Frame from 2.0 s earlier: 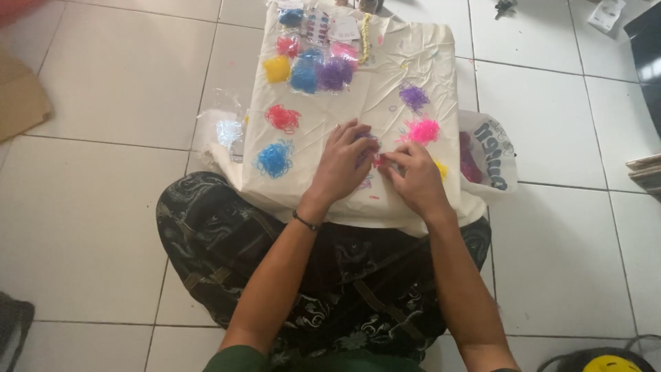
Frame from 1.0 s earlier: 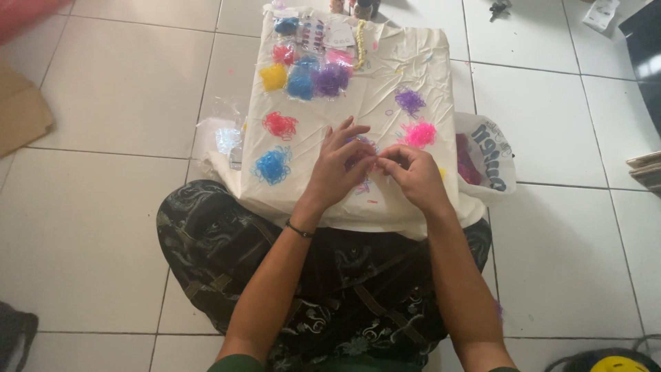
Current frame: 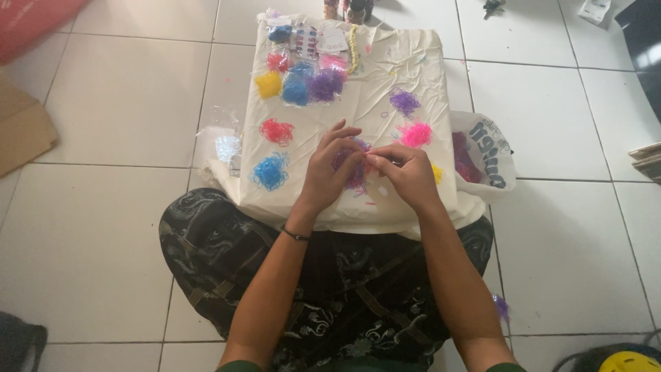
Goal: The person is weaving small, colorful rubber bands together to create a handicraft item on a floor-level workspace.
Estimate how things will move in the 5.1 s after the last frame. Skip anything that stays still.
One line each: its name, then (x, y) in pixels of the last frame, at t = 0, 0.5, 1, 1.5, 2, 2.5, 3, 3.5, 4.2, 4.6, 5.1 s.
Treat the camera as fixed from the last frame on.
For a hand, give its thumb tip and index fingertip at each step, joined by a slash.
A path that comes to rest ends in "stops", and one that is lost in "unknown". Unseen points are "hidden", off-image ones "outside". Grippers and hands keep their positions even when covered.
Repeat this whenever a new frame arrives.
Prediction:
small pink rubber band: (366, 154) (393, 146) (427, 130) (398, 135) hidden hidden hidden hidden hidden hidden hidden
left hand: (362, 154)/(364, 151) (361, 151)/(360, 148) (359, 153)/(359, 148) (360, 152)/(359, 150) (358, 152)/(357, 150) (358, 152)/(358, 147) (365, 158)/(363, 153) (359, 155)/(357, 150) (271, 166)/(264, 163) (277, 157)/(275, 153) (376, 207)/(371, 149)
right hand: (371, 159)/(368, 153) (398, 144)/(393, 147) (432, 131)/(433, 128) (398, 136)/(402, 129) (397, 125)/(401, 124) (391, 133)/(396, 128) (383, 129)/(388, 127) (355, 152)/(354, 148) (386, 154)/(382, 151) (383, 161)/(381, 156) (383, 162)/(381, 156)

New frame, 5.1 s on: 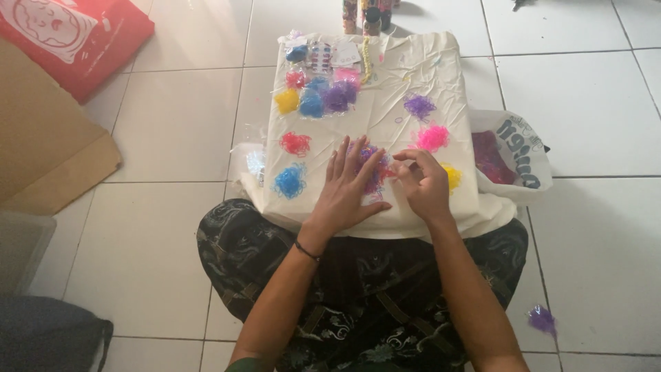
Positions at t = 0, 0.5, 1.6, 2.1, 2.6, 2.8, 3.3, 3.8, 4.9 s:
mixed-color rubber band clump: (371, 169) (373, 169) (369, 164) (363, 154) (364, 156) (362, 156) (358, 154) (357, 157) (362, 164)
left hand: (391, 208)/(382, 151) (395, 192)/(383, 139) (374, 156)/(380, 151) (362, 157)/(372, 139) (359, 159)/(369, 137) (359, 155)/(367, 135) (350, 153)/(358, 130) (352, 153)/(358, 131) (352, 142)/(356, 132)
right hand: (395, 163)/(394, 158) (396, 162)/(394, 155) (395, 162)/(394, 157) (398, 162)/(395, 158) (397, 163)/(395, 157) (392, 162)/(392, 156) (377, 156)/(370, 145) (380, 154)/(377, 145) (384, 149)/(383, 144)

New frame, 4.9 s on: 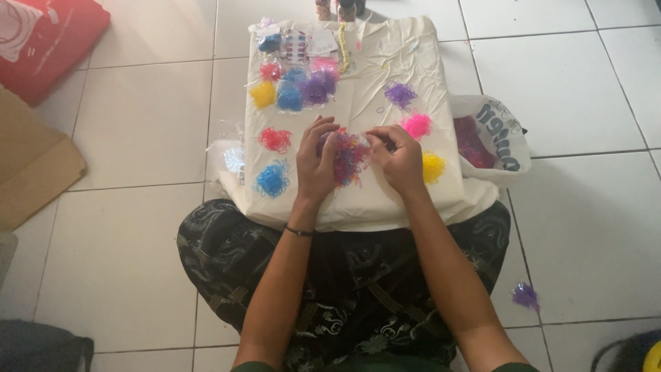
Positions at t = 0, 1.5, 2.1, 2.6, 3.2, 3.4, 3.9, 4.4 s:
left hand: (337, 134)/(339, 123) (370, 129)/(367, 128) (343, 134)/(351, 125) (362, 140)/(368, 134) (373, 126)/(372, 113) (374, 128)/(373, 119) (362, 132)/(363, 121) (367, 133)/(370, 120)
right hand: (369, 139)/(368, 135) (373, 133)/(372, 127) (379, 131)/(377, 128) (383, 130)/(381, 128) (376, 132)/(374, 130) stops

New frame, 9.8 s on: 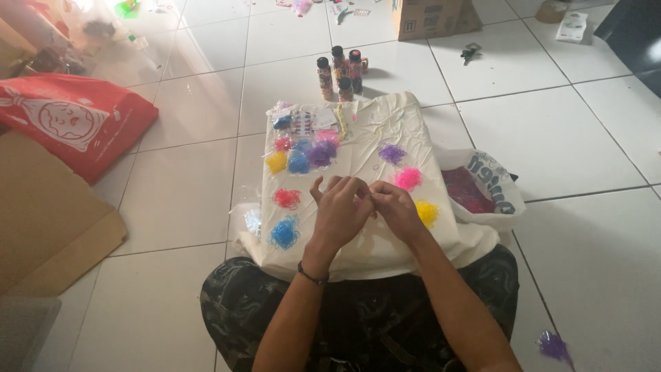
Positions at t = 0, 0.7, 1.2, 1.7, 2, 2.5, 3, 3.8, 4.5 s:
small red rubber band: hidden (385, 166) (372, 192) (383, 163) (281, 211) hidden hidden hidden hidden
left hand: (372, 196)/(369, 192) (302, 179)/(308, 175) (302, 182)/(308, 177) (321, 184)/(322, 179) (348, 188)/(340, 184) (348, 207)/(333, 183) (314, 185)/(325, 181) (343, 200)/(349, 194) (343, 202)/(348, 200)
right hand: (376, 192)/(369, 196) (397, 168)/(386, 166) (374, 194)/(379, 191) (383, 167)/(387, 164) (290, 208)/(289, 206) (271, 209)/(268, 208) (346, 180)/(344, 170) (345, 238)/(351, 231) (355, 224)/(359, 224)

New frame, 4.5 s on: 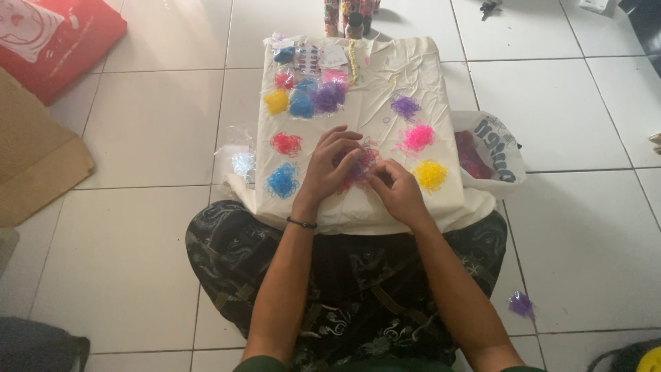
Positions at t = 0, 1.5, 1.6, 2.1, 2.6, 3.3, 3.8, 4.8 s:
small blue rubber band: hidden (374, 163) (374, 162) (371, 165) (371, 164) (370, 166) (369, 165) (346, 149)
left hand: (360, 152)/(364, 150) (372, 163)/(369, 160) (372, 163)/(370, 159) (371, 164)/(371, 161) (368, 163)/(372, 160) (372, 165)/(372, 162) (369, 163)/(370, 161) (350, 151)/(349, 150)
right hand: (367, 177)/(369, 178) (380, 166)/(376, 169) (380, 166)/(376, 169) (373, 168)/(372, 167) stops

